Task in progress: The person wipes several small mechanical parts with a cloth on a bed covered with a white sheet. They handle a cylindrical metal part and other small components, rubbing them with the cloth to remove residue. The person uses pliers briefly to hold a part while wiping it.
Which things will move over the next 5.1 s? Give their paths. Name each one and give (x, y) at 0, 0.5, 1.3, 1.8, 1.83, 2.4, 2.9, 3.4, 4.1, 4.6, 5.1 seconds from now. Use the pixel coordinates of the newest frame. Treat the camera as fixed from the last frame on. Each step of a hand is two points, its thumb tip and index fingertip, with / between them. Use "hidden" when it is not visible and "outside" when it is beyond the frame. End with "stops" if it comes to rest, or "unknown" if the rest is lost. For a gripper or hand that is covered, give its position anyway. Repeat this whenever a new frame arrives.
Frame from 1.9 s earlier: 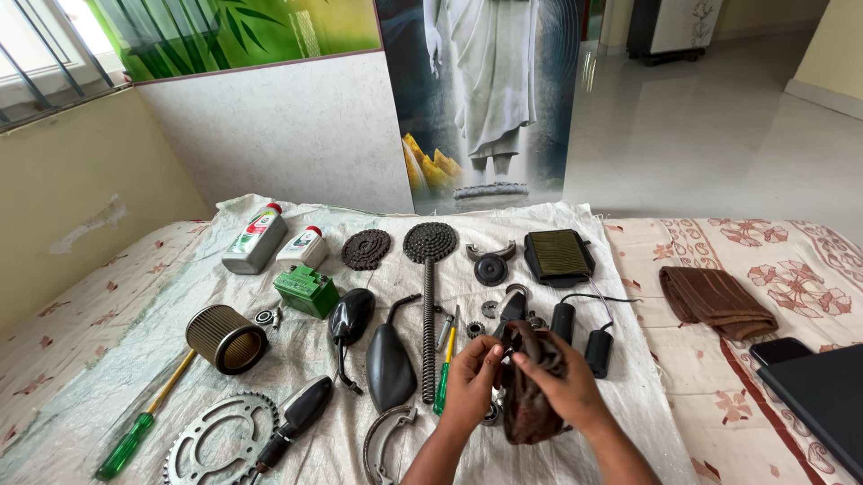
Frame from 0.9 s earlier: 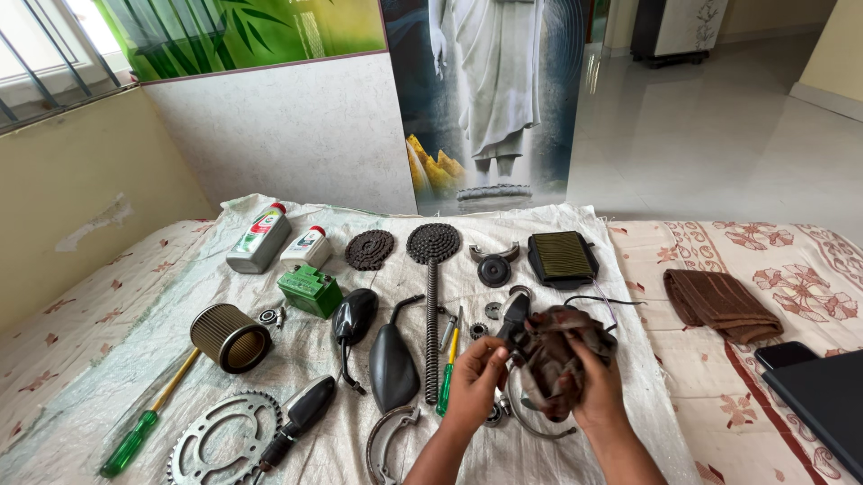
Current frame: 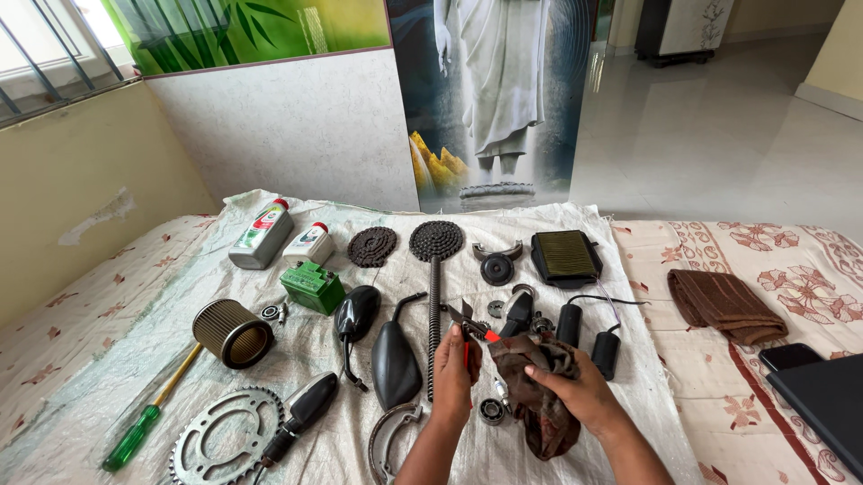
crumpled dark brown rag: (539, 392) (517, 400) (520, 410) (545, 384) (546, 385) (536, 367) (501, 378) (534, 401) (543, 396) (543, 386) (552, 399)
red-handled pliers: (479, 335) (462, 338) (449, 365) (473, 357) (473, 357) (501, 407) (487, 412) (487, 368) (483, 362) (481, 340) (512, 353)
left hand: (457, 327)/(473, 345) (471, 338)/(475, 335) (437, 339)/(445, 330) (453, 328)/(477, 328) (452, 329)/(475, 329) (497, 345)/(517, 351) (472, 340)/(494, 339) (493, 342)/(510, 333) (472, 332)/(490, 319) (463, 334)/(478, 335) (514, 359)/(528, 363)
right hand: (529, 369)/(524, 351) (508, 385)/(510, 372) (508, 400)/(511, 377) (541, 362)/(544, 343) (543, 365)/(546, 342) (533, 375)/(555, 334) (506, 401)/(505, 337) (523, 385)/(520, 377) (535, 386)/(536, 363) (540, 367)/(530, 355) (546, 374)/(533, 372)

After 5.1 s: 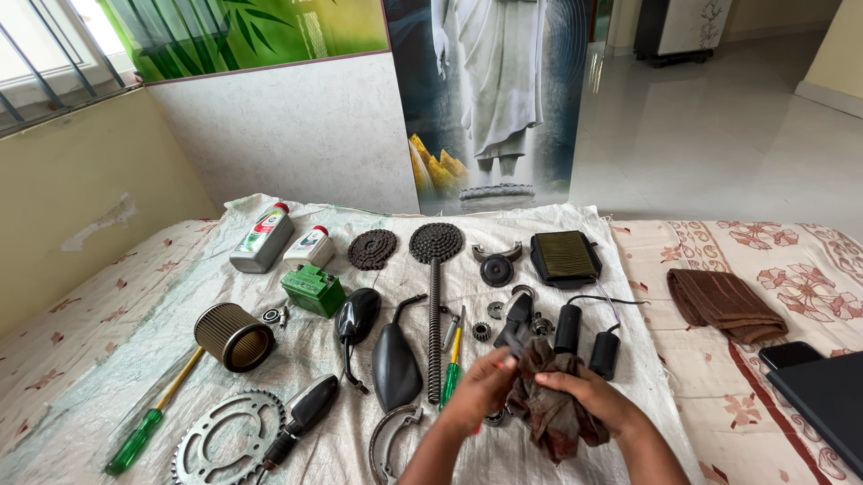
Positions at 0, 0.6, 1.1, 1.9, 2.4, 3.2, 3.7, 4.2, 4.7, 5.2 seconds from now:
crumpled dark brown rag: (553, 399) (549, 400) (545, 395) (557, 358) (548, 384) (552, 356) (539, 372) (547, 372) (554, 365) (539, 371)
red-handled pliers: (512, 353) (498, 345) (493, 338) (497, 341) (503, 352) (494, 357) (511, 366) hidden hidden hidden
left hand: (514, 359)/(528, 363) (492, 346)/(502, 337) (489, 339)/(494, 331) (482, 342)/(486, 328) (499, 347)/(504, 335) (499, 359)/(497, 345) (511, 383)/(516, 359) (522, 387)/(523, 372) (528, 387)/(528, 376) (525, 392)/(526, 368)
right hand: (546, 373)/(533, 372) (536, 384)/(529, 358) (535, 379)/(531, 362) (557, 342)/(555, 332) (543, 374)/(532, 351) (557, 356)/(556, 324) (534, 357)/(537, 347) (548, 350)/(546, 336) (561, 341)/(563, 326) (537, 364)/(543, 345)

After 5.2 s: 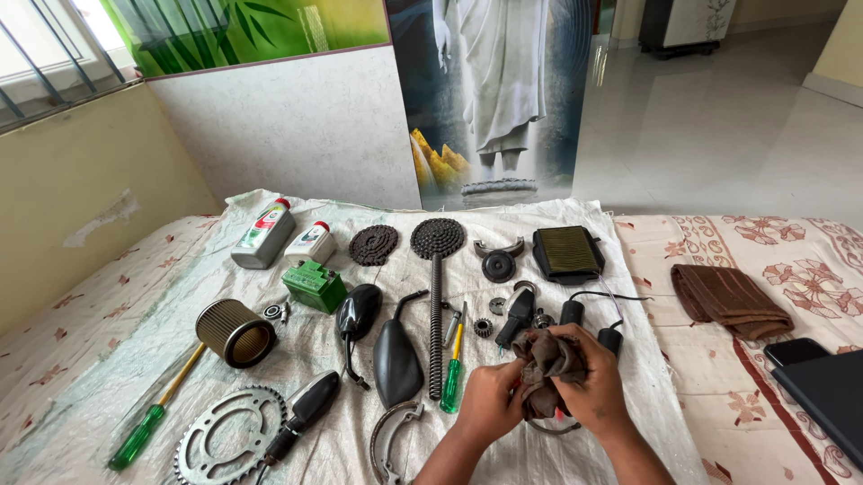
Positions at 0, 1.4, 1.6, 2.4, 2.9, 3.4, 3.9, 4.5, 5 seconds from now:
crumpled dark brown rag: (543, 366) (588, 343) (559, 358) (538, 377) (529, 385) (522, 378) (518, 376) (556, 367) (569, 355)
red-handled pliers: hidden (530, 352) (507, 360) (507, 347) (474, 332) (449, 352) (493, 386) (478, 349) (476, 346)
left hand: (528, 387)/(530, 363) (521, 363)/(517, 351) (521, 358)/(526, 355) (512, 349)/(517, 333) (463, 328)/(477, 321) (439, 337)/(457, 330) (498, 365)/(527, 322) (465, 336)/(492, 318) (453, 328)/(467, 344)
right hand: (541, 359)/(547, 341) (604, 327)/(616, 317) (563, 344)/(559, 333) (528, 358)/(524, 349) (516, 373)/(516, 357) (515, 373)/(512, 356) (510, 384)/(513, 344) (545, 350)/(548, 335) (571, 332)/(568, 323)

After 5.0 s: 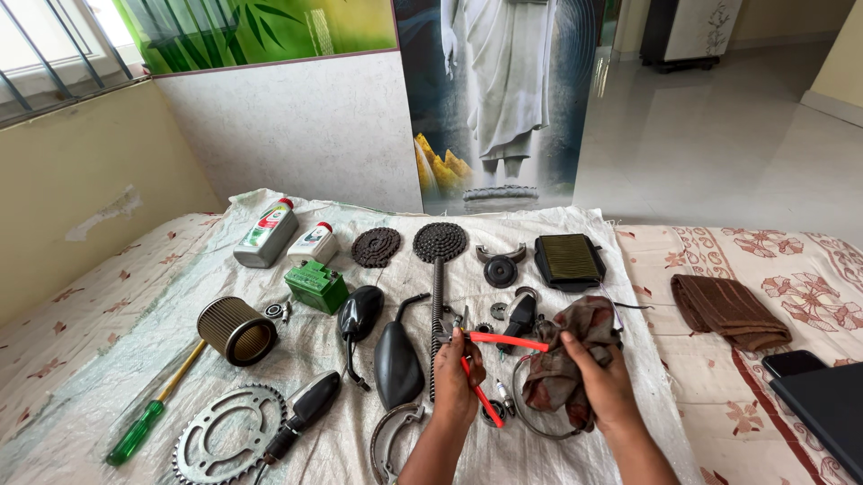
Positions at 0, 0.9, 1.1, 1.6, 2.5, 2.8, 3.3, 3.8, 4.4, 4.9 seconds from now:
crumpled dark brown rag: (569, 361) (509, 440) (522, 413) (550, 380) (532, 368) (533, 375) (573, 374) (567, 369) (513, 366) (541, 368)
red-handled pliers: (476, 350) (482, 355) (482, 351) (484, 351) (508, 401) (510, 405) (526, 373) (527, 388) (488, 385) (521, 368)
left hand: (453, 331)/(467, 348) (451, 330)/(476, 340) (448, 332)/(474, 336) (476, 346)/(495, 338) (507, 350)/(522, 345) (523, 361)/(533, 349) (512, 376)/(530, 336) (528, 391)/(545, 354) (487, 358)/(489, 326) (529, 363)/(524, 328)
right hand: (571, 338)/(568, 329) (487, 416)/(488, 361) (505, 397)/(507, 380) (536, 358)/(541, 343) (526, 384)/(520, 337) (534, 391)/(523, 334) (567, 354)/(568, 338) (569, 343)/(579, 325) (526, 396)/(519, 351) (540, 353)/(546, 329)

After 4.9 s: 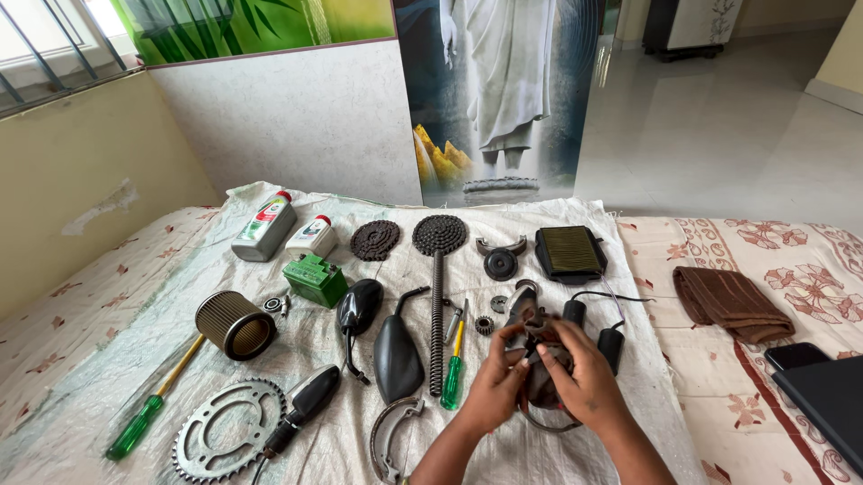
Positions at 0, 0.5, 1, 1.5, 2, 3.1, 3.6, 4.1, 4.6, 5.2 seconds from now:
crumpled dark brown rag: (541, 361) (553, 371) (543, 368) (544, 370) (556, 385) (565, 363) (537, 383) (537, 377) (530, 408) (529, 387)
red-handled pliers: (520, 361) (537, 363) (531, 359) (531, 364) (533, 366) (537, 370) (515, 345) (486, 336) (442, 347) (506, 389)
left hand: (528, 356)/(524, 321) (536, 369)/(532, 332) (525, 366)/(518, 324) (526, 374)/(533, 325) (529, 381)/(530, 329) (538, 379)/(538, 330) (515, 352)/(518, 338) (494, 340)/(484, 324) (430, 335)/(445, 326) (513, 377)/(525, 331)
right hand: (540, 346)/(546, 322) (546, 345)/(545, 337) (555, 331)/(547, 329) (544, 349)/(541, 338) (549, 352)/(546, 342) (582, 328)/(575, 327) (527, 361)/(528, 344) (524, 367)/(534, 359) (519, 403)/(516, 394) (526, 376)/(527, 335)

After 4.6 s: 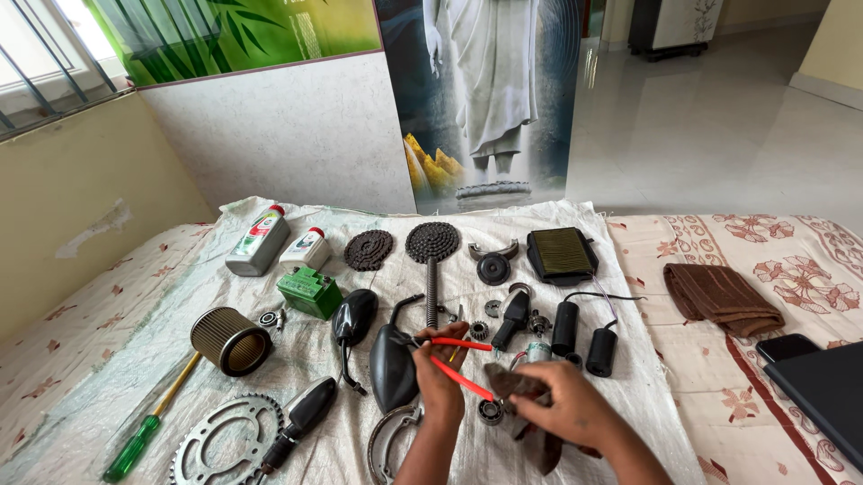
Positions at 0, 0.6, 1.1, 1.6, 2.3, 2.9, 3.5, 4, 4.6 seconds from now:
crumpled dark brown rag: (526, 411) (524, 390) (520, 392) (535, 383) (581, 364) (555, 354) (550, 359) (554, 393) (557, 374)
red-handled pliers: (437, 353) (502, 393) (489, 384) (510, 346) (502, 351) (535, 368) (536, 372) (531, 378) (530, 371)
left hand: (425, 342)/(439, 333) (508, 381)/(519, 334) (491, 375)/(520, 323) (512, 351)/(516, 354) (486, 340)/(496, 353) (531, 373)/(542, 379) (531, 375)/(538, 389) (530, 382)/(539, 382) (531, 374)/(528, 371)
right hand: (515, 407)/(512, 398) (521, 379)/(520, 338) (507, 382)/(506, 357) (530, 361)/(538, 334) (588, 333)/(592, 313) (538, 351)/(546, 337) (551, 365)/(556, 326) (551, 343)/(551, 363) (549, 353)/(547, 330)

